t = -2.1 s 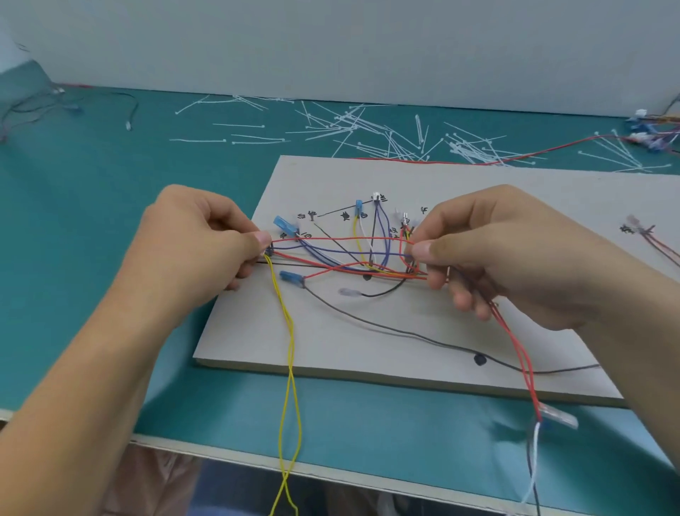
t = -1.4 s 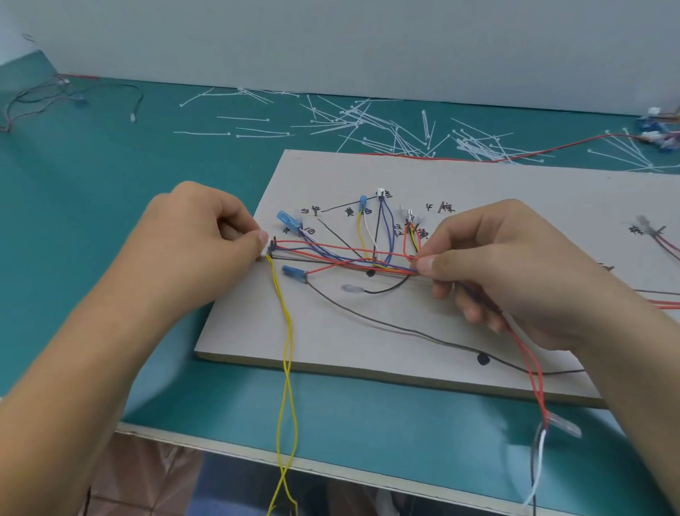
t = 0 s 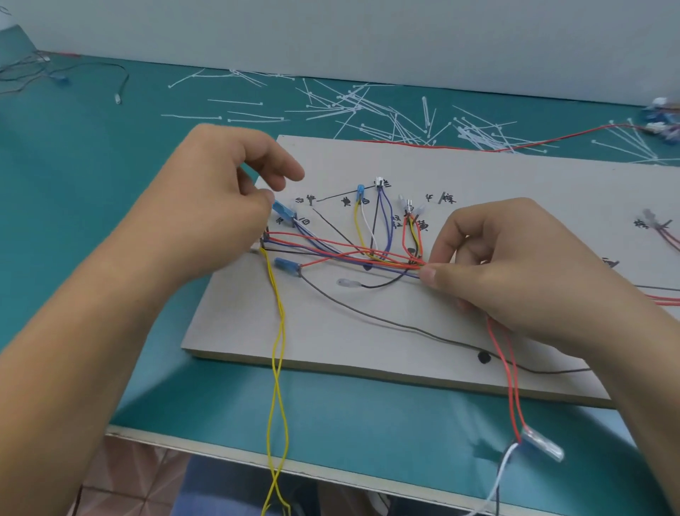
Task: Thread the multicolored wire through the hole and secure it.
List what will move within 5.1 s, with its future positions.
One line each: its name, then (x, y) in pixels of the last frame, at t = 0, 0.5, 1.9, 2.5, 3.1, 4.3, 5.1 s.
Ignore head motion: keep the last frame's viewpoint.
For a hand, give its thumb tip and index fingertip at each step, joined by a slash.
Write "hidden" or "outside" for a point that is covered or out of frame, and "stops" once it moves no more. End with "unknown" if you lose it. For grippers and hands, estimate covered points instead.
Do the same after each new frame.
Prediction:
multicolored wire harness with white connector: (398, 264) (410, 269) (436, 259) (441, 259) (446, 267) (539, 263) (519, 259)
left hand: (257, 192)/(303, 179) (380, 259)/(385, 245) (376, 258)/(375, 249) (405, 258)/(372, 252) (416, 259)/(395, 250) (491, 264)/(500, 274) (495, 265)/(501, 271)
right hand: (420, 269)/(438, 274) (433, 279)/(437, 290) (467, 251)/(465, 263) (490, 242)/(474, 252) (523, 271)/(520, 276) (614, 270)/(590, 263) (545, 221)/(551, 235)

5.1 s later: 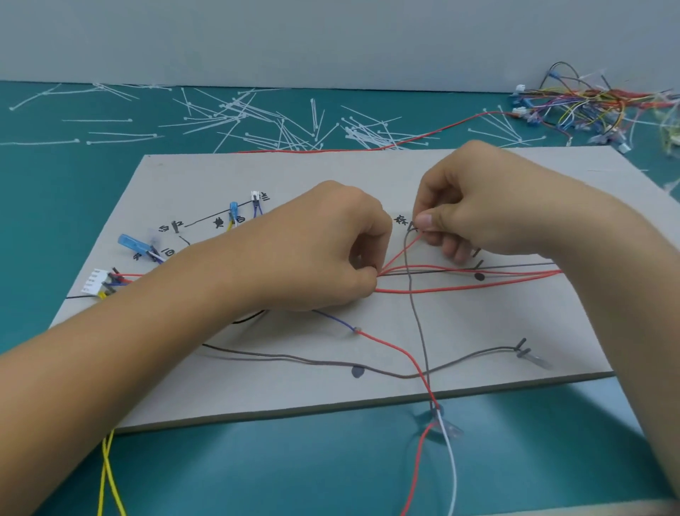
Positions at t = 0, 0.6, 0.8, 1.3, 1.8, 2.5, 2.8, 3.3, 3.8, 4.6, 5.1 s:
multicolored wire harness with white connector: (395, 259) (393, 265) (378, 273) (383, 265) (382, 264) (385, 264) (384, 265) (385, 264) (374, 273) (357, 332) (370, 274)
left hand: (369, 270)/(373, 276) (372, 271)/(399, 271) (368, 269)/(378, 260) (373, 276)/(360, 248) (377, 273)/(367, 240) (375, 267)/(401, 185) (374, 265)/(387, 196) (385, 263)/(389, 200) (350, 258)/(360, 262) (326, 370)/(341, 350) (346, 306)/(323, 290)
right hand: (419, 216)/(423, 229) (416, 209)/(415, 220) (416, 209)/(415, 219) (413, 204)/(411, 217) (415, 200)/(408, 204) (414, 202)/(412, 206) (415, 204)/(419, 211) (410, 206)/(416, 211) (396, 209)/(412, 215) (374, 261)/(379, 255) (374, 262)/(378, 256)

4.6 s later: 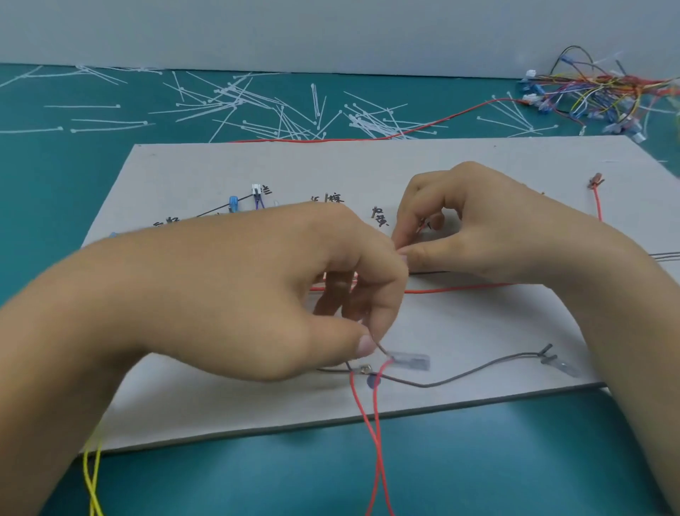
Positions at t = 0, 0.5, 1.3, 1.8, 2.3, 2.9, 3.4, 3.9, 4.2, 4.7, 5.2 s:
multicolored wire harness with white connector: (372, 338) (385, 276) (345, 279) (345, 278) (346, 278) (342, 280) (375, 284) hidden hidden hidden hidden
left hand: (340, 381)/(357, 361) (362, 313)/(337, 295) (322, 184)/(317, 183) (337, 187)/(324, 185) (319, 189)/(321, 195) (328, 271)/(335, 240) (428, 410)/(426, 333) unknown
right hand: (387, 260)/(393, 255) (387, 261)/(391, 255) (387, 264)/(389, 257) (388, 262)/(390, 255) (388, 261)/(390, 254) (389, 261)/(390, 254) (386, 236)/(373, 215) unknown

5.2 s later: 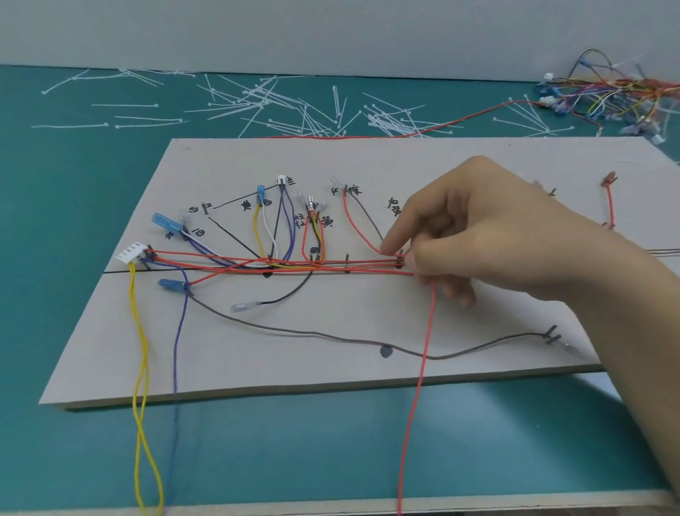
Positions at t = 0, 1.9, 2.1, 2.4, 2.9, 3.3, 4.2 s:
multicolored wire harness with white connector: hidden hidden hidden (383, 263) (415, 257) (414, 258) (268, 247)

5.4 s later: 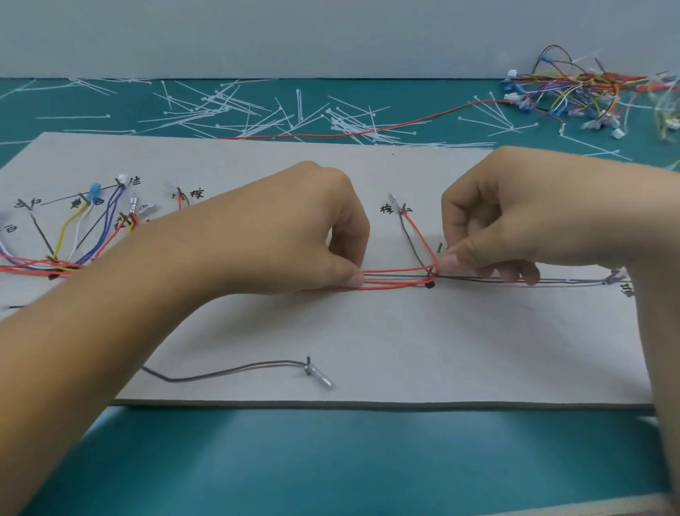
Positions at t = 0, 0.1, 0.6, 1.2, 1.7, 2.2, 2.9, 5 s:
multicolored wire harness with white connector: (372, 272) (380, 272) (167, 270) (173, 271) (173, 271) (171, 270) (218, 271) (307, 268)
left hand: (363, 275)/(351, 274) (364, 272)/(370, 270) (418, 272)/(413, 276) (432, 269)/(436, 272) (431, 267)/(434, 271) (430, 272)/(435, 271) (268, 283)/(260, 261) unknown
right hand: (434, 262)/(461, 257) (433, 264)/(463, 263) (441, 267)/(455, 257) (443, 237)/(440, 233) (458, 242)/(451, 241) (451, 237)/(443, 245) (338, 268)/(337, 256) (346, 255)/(370, 259)

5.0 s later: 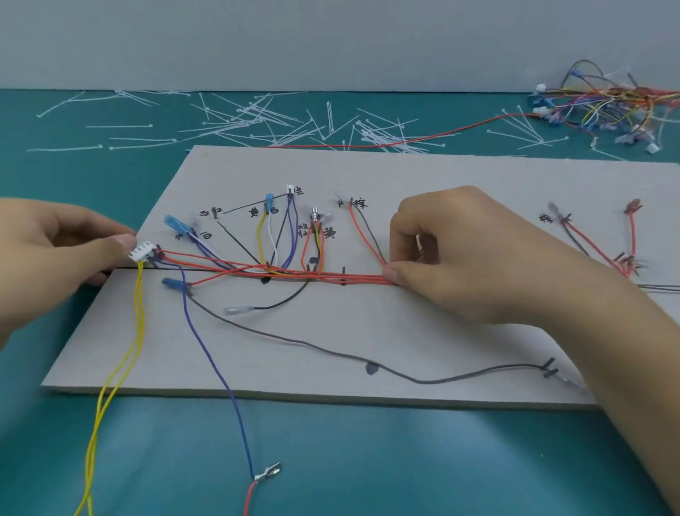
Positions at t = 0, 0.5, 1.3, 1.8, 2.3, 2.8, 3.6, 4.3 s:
multicolored wire harness with white connector: (344, 276) (374, 278) (374, 280) (375, 280) (375, 280) (423, 280) (354, 280) (360, 280)
right hand: (384, 264)/(410, 268) (417, 266)/(440, 270) (406, 240)/(443, 266) (414, 226)/(424, 243) unknown

